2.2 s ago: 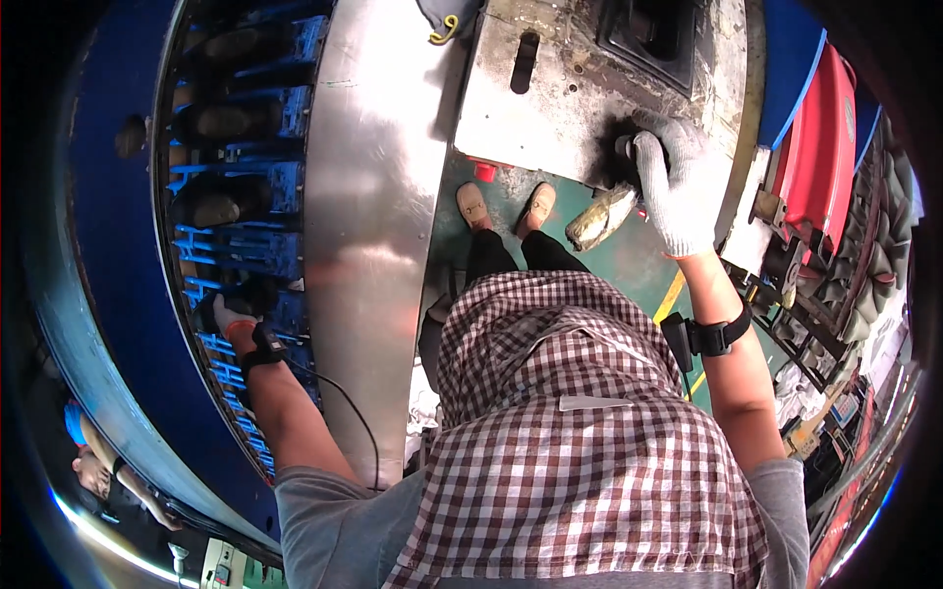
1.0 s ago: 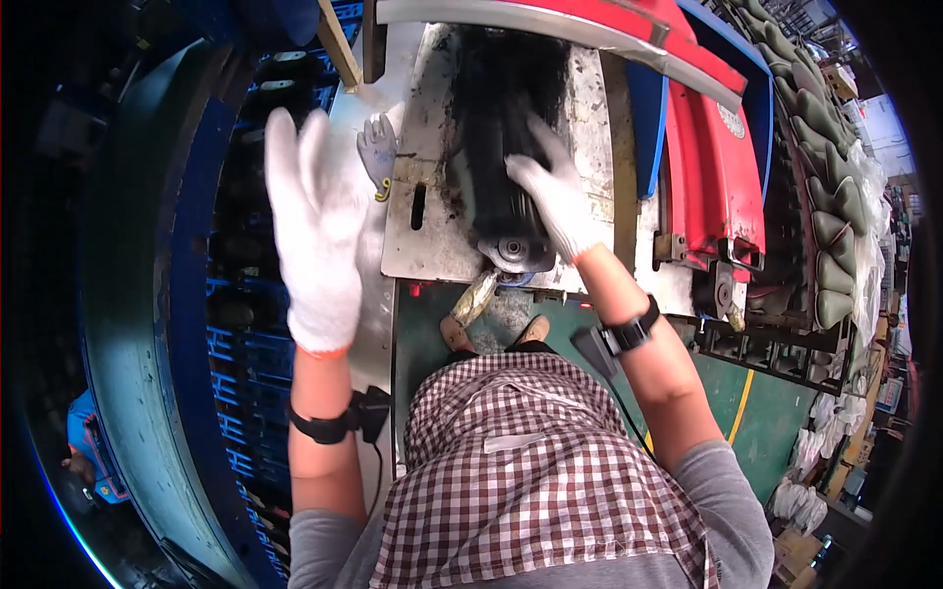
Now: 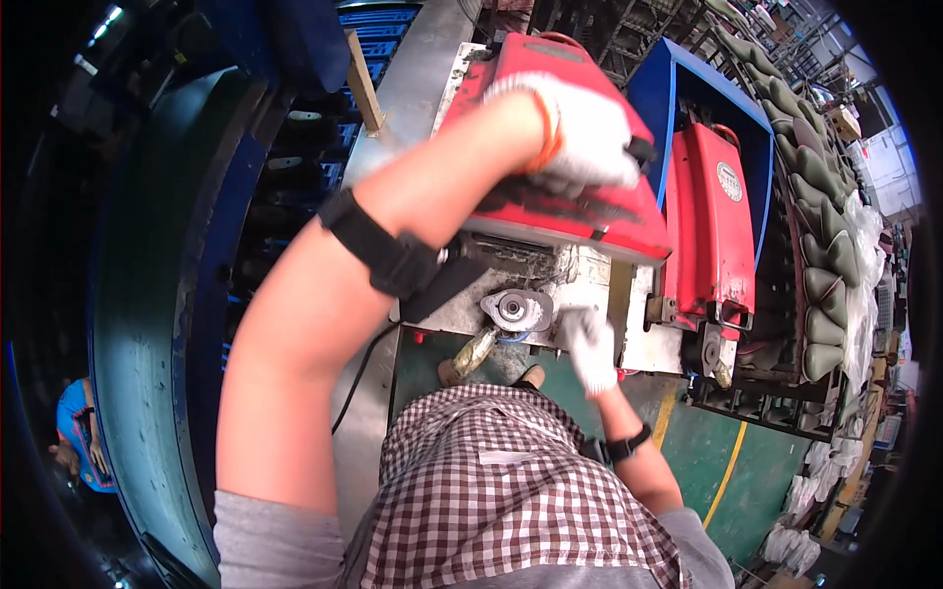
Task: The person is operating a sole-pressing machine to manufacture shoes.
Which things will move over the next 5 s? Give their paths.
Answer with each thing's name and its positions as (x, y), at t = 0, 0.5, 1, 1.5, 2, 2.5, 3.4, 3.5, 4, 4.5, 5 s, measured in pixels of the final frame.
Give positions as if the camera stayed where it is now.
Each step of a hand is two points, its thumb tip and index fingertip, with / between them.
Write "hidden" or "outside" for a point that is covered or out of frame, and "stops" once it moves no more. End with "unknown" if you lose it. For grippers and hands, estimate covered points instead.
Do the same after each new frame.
black shoe on a last: hidden hidden hidden hidden hidden (681, 268) (308, 379) (282, 369) (266, 360) (257, 354) (257, 354)
red press lid with black handle: (553, 155) (522, 167) (518, 163) (533, 194) stops
red press lid with black handle: (710, 221) (710, 221) (710, 221) (710, 221) (706, 210) (789, 155) (706, 137) stops
rotary latch with taped lever: (715, 349) (715, 349) (715, 349) (673, 349) (682, 357) stops
left hand: (626, 183)/(586, 184) (548, 280)/(534, 265) (556, 267)/(532, 252) (637, 325)/(652, 299) (671, 329)/(698, 303) (755, 220)/(779, 168) (299, 373)/(298, 367) (279, 370)/(281, 368) (243, 352)/(250, 358) (338, 382)/(306, 376) (335, 377)/(307, 370)
right hand: (563, 318)/(560, 313) (486, 343)/(451, 345) (611, 339)/(594, 335) (686, 369)/(683, 373) (662, 325)/(672, 314) (697, 242)/(687, 236) (534, 325)/(526, 299) (537, 323)/(528, 300) (549, 324)/(537, 301) (542, 318)/(533, 298) (545, 313)/(537, 293)

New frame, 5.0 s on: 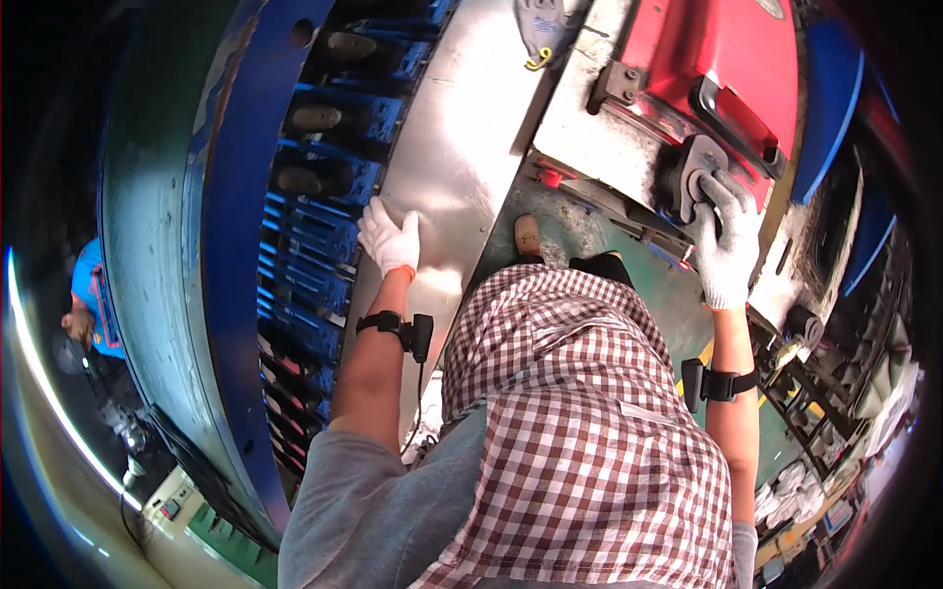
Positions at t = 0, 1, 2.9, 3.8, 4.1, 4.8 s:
black shoe on a last: (314, 178) (314, 178) (313, 162) (385, 120) stops
left hand: (407, 212)/(372, 200) (469, 264)/(452, 272) (330, 148)/(304, 182) (704, 133)/(731, 110) (757, 182)/(727, 151) (728, 172)/(728, 142)
right hand: (707, 207)/(708, 180) (705, 203)/(707, 177) (707, 208)/(709, 181) (694, 206)/(706, 180) (692, 207)/(700, 203) (669, 205)/(678, 191)

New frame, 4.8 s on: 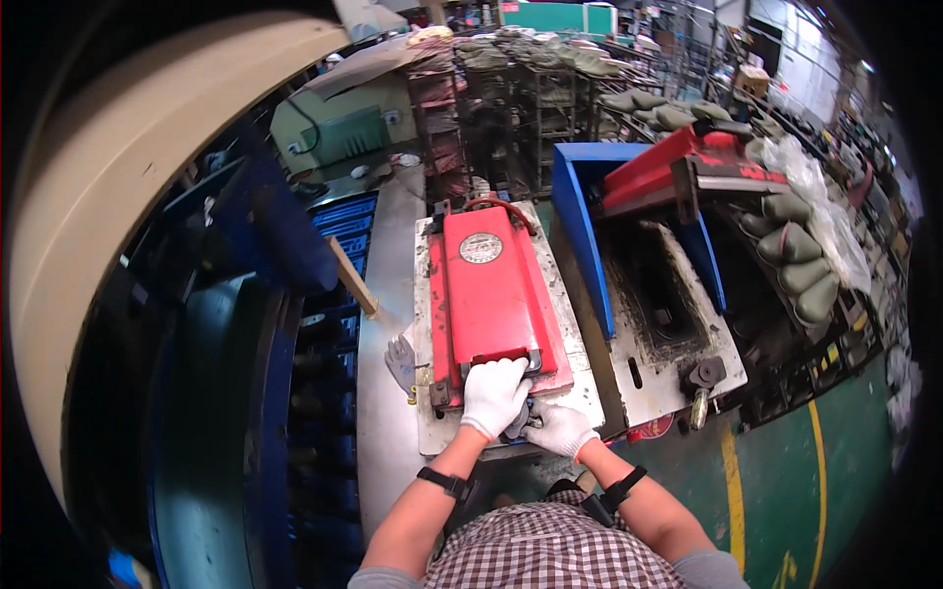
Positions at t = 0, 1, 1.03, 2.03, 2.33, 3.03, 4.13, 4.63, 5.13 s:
black shoe on a last: hidden (291, 559) (315, 549) (461, 417) (634, 346) (654, 276) hidden hidden hidden
red press lid with black handle: (693, 169) (693, 169) (693, 169) (693, 169) (693, 169) (681, 161) (671, 266) (657, 277) (659, 277)
left hand: (531, 386)/(520, 371) (277, 552)/(279, 550) (284, 548)/(290, 544) (460, 482)/(467, 439) (604, 385)/(589, 354) (722, 150)/(692, 113) (697, 337)/(717, 310) (671, 363)/(694, 344) (617, 372)/(623, 347)
right hand: (524, 431)/(531, 416) (561, 422)/(561, 417) (565, 424)/(565, 419) (536, 442)/(525, 389) (652, 375)/(651, 342) (649, 311)/(658, 279) (710, 410)/(708, 410) (721, 406)/(702, 416) (726, 366)/(722, 364)

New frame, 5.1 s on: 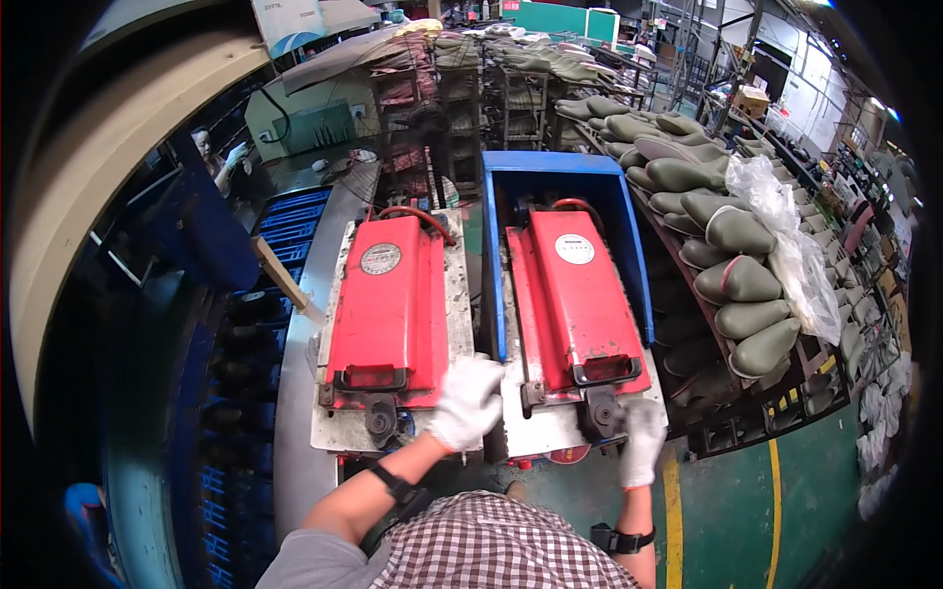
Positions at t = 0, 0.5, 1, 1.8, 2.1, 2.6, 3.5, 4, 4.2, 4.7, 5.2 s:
red press lid with black handle: (387, 309) (387, 309) (387, 309) (387, 309) (387, 309) (387, 309) (387, 309) (387, 309) (387, 309) (381, 309) (361, 239)
left hand: (495, 397)/(502, 373) (412, 399)/(392, 391) (413, 401)/(402, 390) (413, 401)/(404, 390) (413, 400)/(404, 390) (414, 399)/(404, 389) (416, 398)/(401, 388) (420, 398)/(401, 388) (427, 398)/(403, 387) (413, 383)/(397, 375) (348, 318)/(326, 258)
right hand: (631, 407)/(628, 404) (394, 446)/(407, 433) (400, 443)/(410, 433) (398, 442)/(406, 431) (401, 442)/(408, 432) (401, 442)/(410, 433) (407, 442)/(413, 434) (402, 441)/(410, 443) (397, 443)/(404, 448) (374, 471)/(384, 483) (374, 343)/(396, 307)

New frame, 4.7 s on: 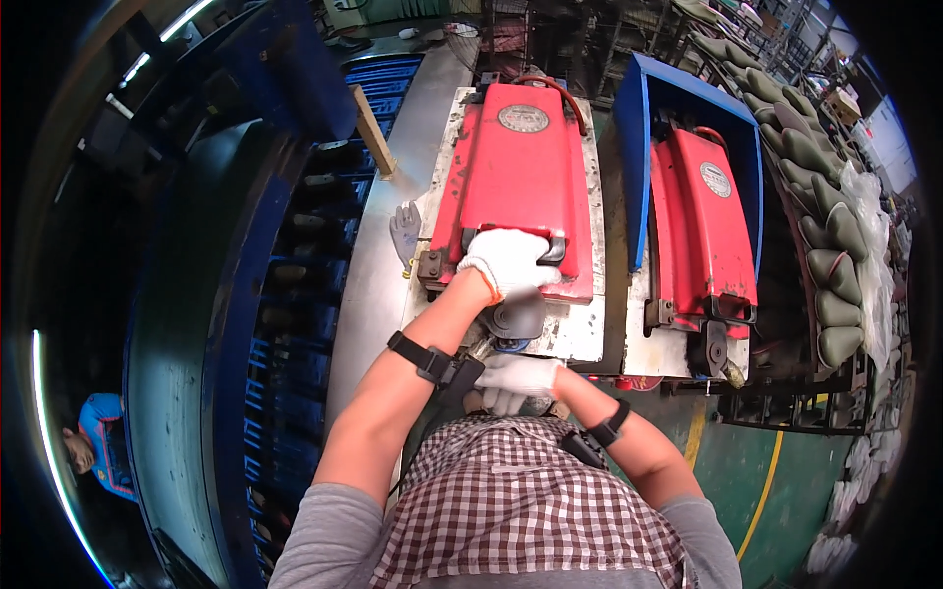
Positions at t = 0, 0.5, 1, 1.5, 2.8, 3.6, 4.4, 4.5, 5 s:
black shoe on a last: hidden hidden (444, 249) (319, 369) (283, 353) hidden hidden hidden hidden
black shoe on a last: hidden hidden hidden hidden (303, 425) (508, 173) (506, 216) hidden hidden
red press lid with black handle: (516, 184) (544, 97) (524, 83) (524, 83) (524, 83) (524, 83) (531, 144) (534, 170) (528, 185)
left hand: (555, 276)/(530, 262) (529, 184)/(527, 101) (404, 290)/(426, 275) (305, 364)/(306, 367) (314, 445)/(307, 436) (347, 207)/(286, 142) (582, 116)/(559, 115) (572, 169)/(546, 174) (542, 289)/(525, 277)
right hand: (474, 372)/(476, 386) (488, 222)/(519, 186) (477, 282)/(479, 246) (503, 307)/(502, 287) (493, 313)/(495, 302) (486, 211)/(511, 177) (551, 341)/(549, 343) (528, 375)/(525, 369) (480, 351)/(456, 350)

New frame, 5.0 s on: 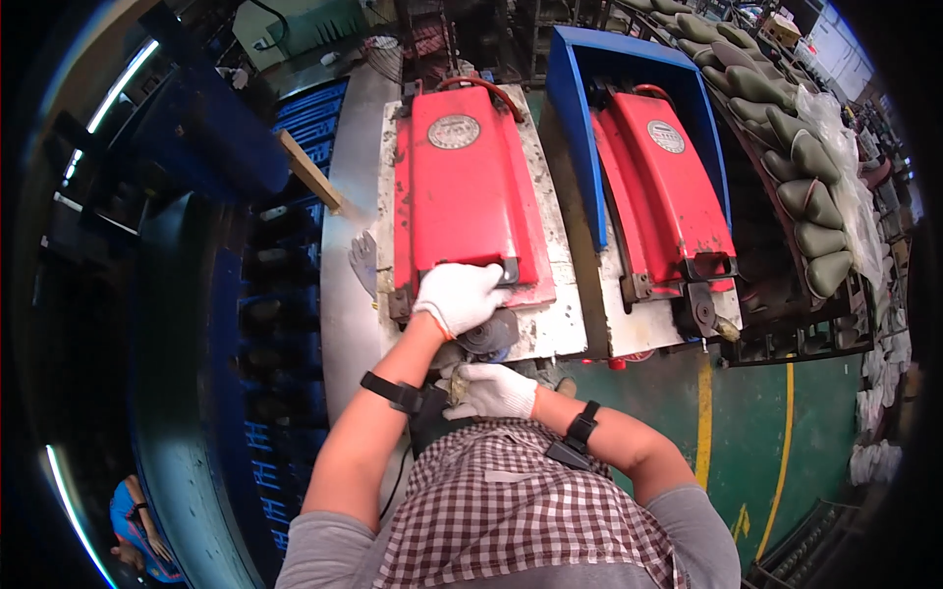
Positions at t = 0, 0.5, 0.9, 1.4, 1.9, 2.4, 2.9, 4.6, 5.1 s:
black shoe on a last: hidden hidden hidden hidden (650, 210) (576, 254) (334, 452) hidden hidden
red press lid with black handle: (666, 188) (666, 188) (666, 188) (648, 192) (701, 121) (670, 62) stops
left hand: (506, 296)/(485, 287) (498, 284)/(474, 281) (607, 289)/(609, 272) (654, 302)/(672, 281) (728, 155)/(732, 133) (553, 317)/(521, 273) (316, 454)/(316, 450) (476, 284)/(456, 288) (480, 285)/(459, 280)
right hand: (460, 370)/(437, 374) (604, 333)/(589, 327) (707, 313)/(708, 323) (689, 350)/(690, 344) (645, 233)/(664, 195) (642, 296)/(603, 280) (497, 344)/(480, 325) (671, 311)/(682, 293) (670, 310)/(682, 292)

